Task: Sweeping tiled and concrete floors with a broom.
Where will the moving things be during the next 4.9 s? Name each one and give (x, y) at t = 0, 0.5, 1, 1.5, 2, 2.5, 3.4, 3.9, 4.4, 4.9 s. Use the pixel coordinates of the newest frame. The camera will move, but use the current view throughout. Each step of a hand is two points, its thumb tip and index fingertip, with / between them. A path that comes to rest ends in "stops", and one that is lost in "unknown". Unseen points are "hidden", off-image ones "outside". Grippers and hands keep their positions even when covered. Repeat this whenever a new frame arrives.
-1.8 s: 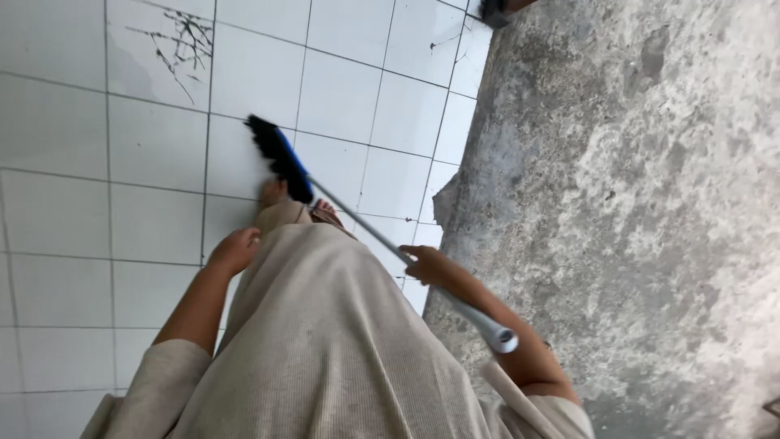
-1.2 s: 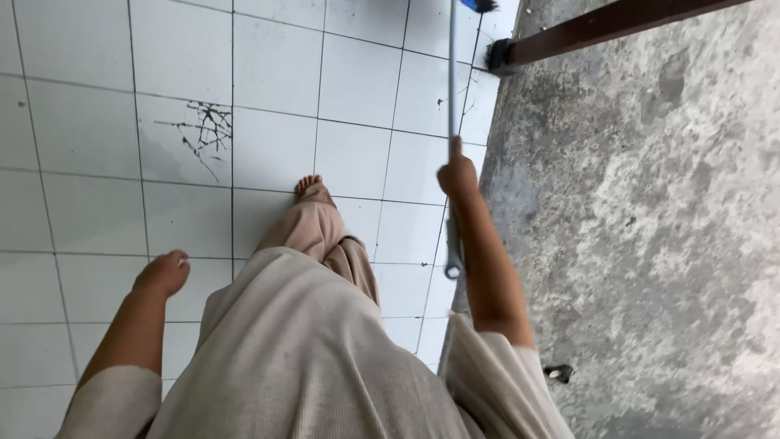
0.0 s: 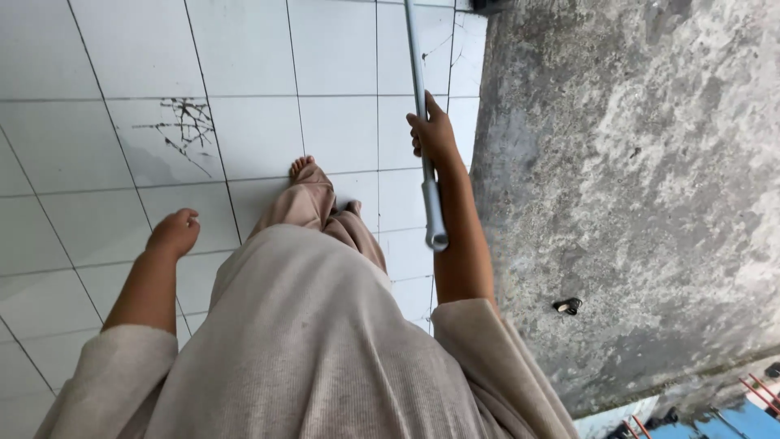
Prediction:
blue broom with black bristles: (417, 73) (492, 192) (518, 9) outside outside outside outside (368, 67) (252, 4) (235, 96)
left hand: (196, 221)/(196, 213) (263, 166)/(263, 157) (312, 124)/(306, 119) (342, 90)/(335, 88) (333, 107)/(327, 107) (347, 88)/(342, 89) (351, 108)/(346, 104) (307, 134)/(304, 132) (277, 244)/(275, 239) (279, 250)/(278, 246)
right hand: (408, 122)/(420, 96) (482, 244)/(483, 236) (524, 43)/(523, 56) outside outside outside outside (476, 91)/(447, 88) (298, 2)/(304, 4) (313, 126)/(300, 96)

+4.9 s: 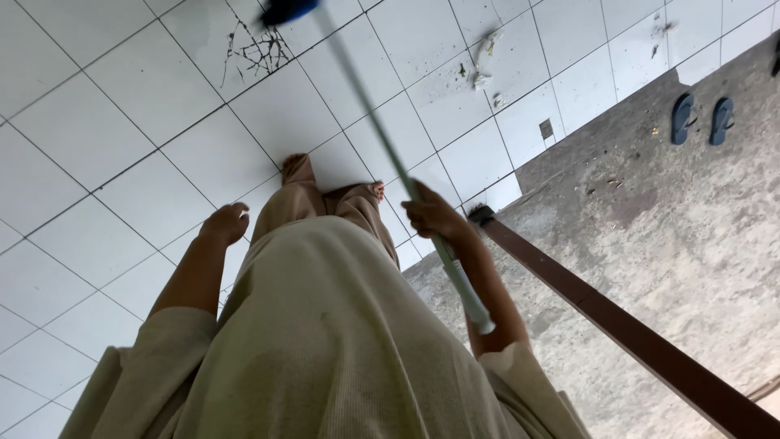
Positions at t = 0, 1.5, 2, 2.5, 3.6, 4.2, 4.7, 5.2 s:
blue broom with black bristles: (384, 140) (428, 187) (419, 199) (546, 206) (564, 243) (390, 181) (328, 107) outside
left hand: (248, 214)/(246, 210) (306, 199)/(305, 192) (288, 202)/(285, 196) (340, 197)/(337, 190) (354, 202)/(348, 196) (325, 204)/(322, 197) (189, 135)/(188, 130) (158, 45)/(161, 43)
right hand: (403, 206)/(407, 180) (432, 258)/(439, 226) (434, 265)/(435, 241) (519, 243)/(528, 229) (523, 258)/(540, 261) (427, 228)/(418, 218) (368, 144)/(364, 138) (392, 49)/(411, 34)

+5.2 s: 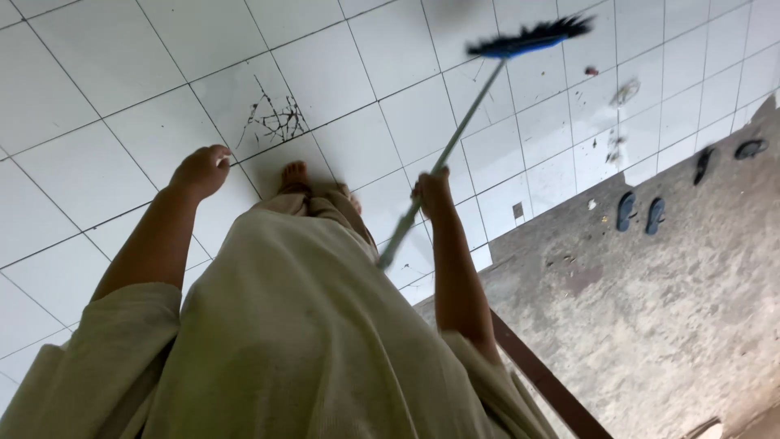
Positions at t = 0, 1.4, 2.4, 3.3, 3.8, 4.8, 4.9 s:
blue broom with black bristles: (453, 140) (512, 51) outside outside outside outside outside
left hand: (228, 158)/(228, 151) (291, 149)/(288, 142) (149, 32)/(150, 36) outside outside outside outside
right hand: (420, 175)/(436, 164) (492, 87)/(494, 88) outside outside outside outside outside

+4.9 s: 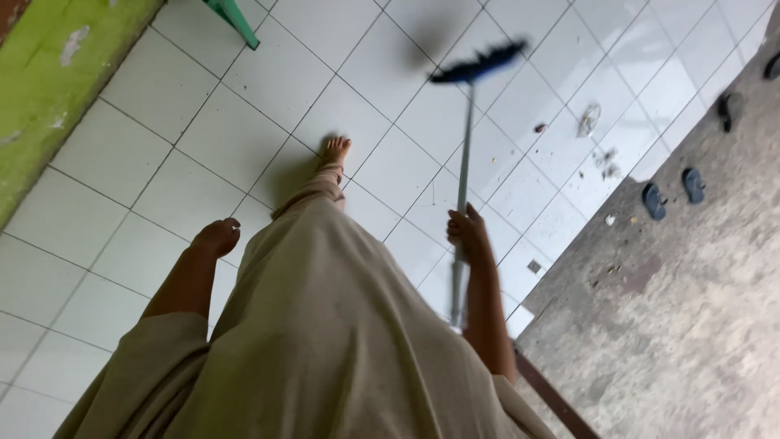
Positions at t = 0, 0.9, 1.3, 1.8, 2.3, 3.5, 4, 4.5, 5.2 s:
blue broom with black bristles: (464, 177) (542, 146) (494, 153) (511, 226) (493, 211) hidden hidden (453, 218) (474, 343)
left hand: (238, 228)/(237, 222) (291, 132)/(289, 130) (313, 164)/(311, 161) (340, 153)/(339, 149) (300, 189)/(296, 183) unknown
right hand: (450, 213)/(456, 204) (530, 169)/(531, 168) (485, 197)/(490, 188) (507, 261)/(510, 255) (483, 256)/(492, 242) unknown

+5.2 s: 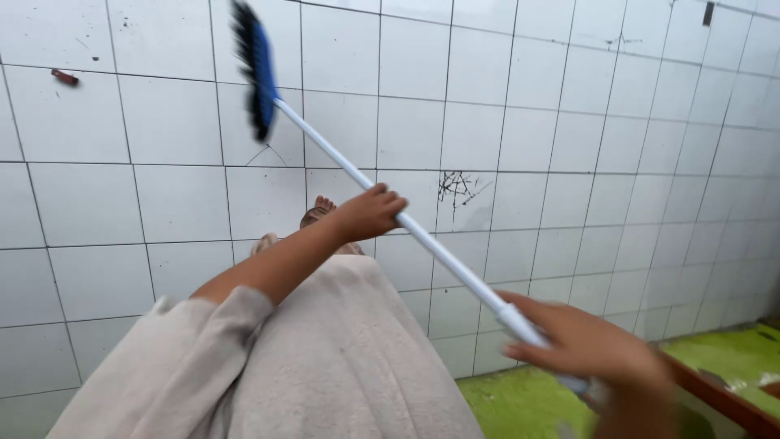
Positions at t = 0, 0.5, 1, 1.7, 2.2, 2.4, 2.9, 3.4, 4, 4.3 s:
blue broom with black bristles: (372, 189) (439, 195) outside outside outside outside outside outside outside outside
left hand: (397, 226)/(392, 222) (431, 224)/(436, 215) (220, 81)/(175, 44) (364, 65)/(374, 60) (204, 28)/(216, 34) (327, 43)/(335, 41) outside outside outside outside
right hand: (501, 341)/(501, 304) (484, 296)/(502, 293) (268, 128)/(269, 100) (338, 11)/(358, 49) (256, 0)/(272, 14) outside/(402, 6) outside outside outside outside

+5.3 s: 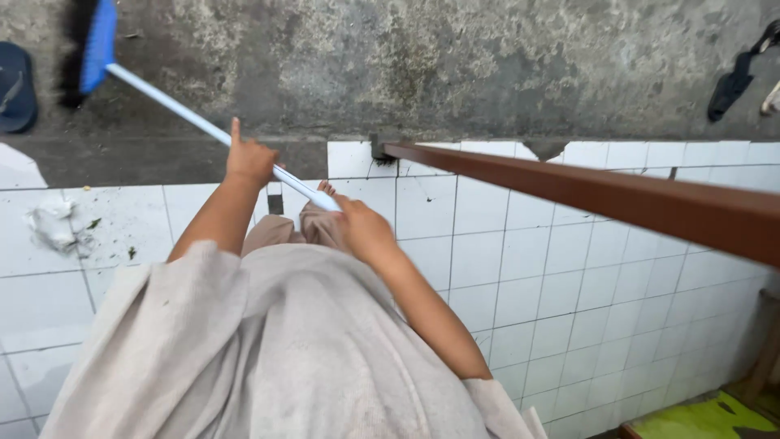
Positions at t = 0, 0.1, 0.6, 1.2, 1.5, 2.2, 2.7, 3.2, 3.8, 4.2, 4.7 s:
blue broom with black bristles: (219, 134) (242, 122) (406, 82) outside outside outside (120, 50) (151, 137) outside outside outside
left hand: (286, 168)/(279, 163) (314, 163)/(313, 161) (428, 132)/(424, 127) (208, 24)/(208, 23) (408, 8)/(407, 1) (131, 44)/(136, 45) (200, 91)/(203, 78) (134, 266)/(134, 257) (141, 331)/(141, 325) (127, 316)/(127, 311) (203, 287)/(205, 284)
right hand: (340, 214)/(342, 200) (392, 200)/(393, 192) (403, 123)/(417, 149) (274, 56)/(276, 56) outside (122, 54)/(137, 49) (196, 110)/(202, 110) (198, 139)/(205, 129) (9, 157)/outside (20, 112)/(24, 104) outside

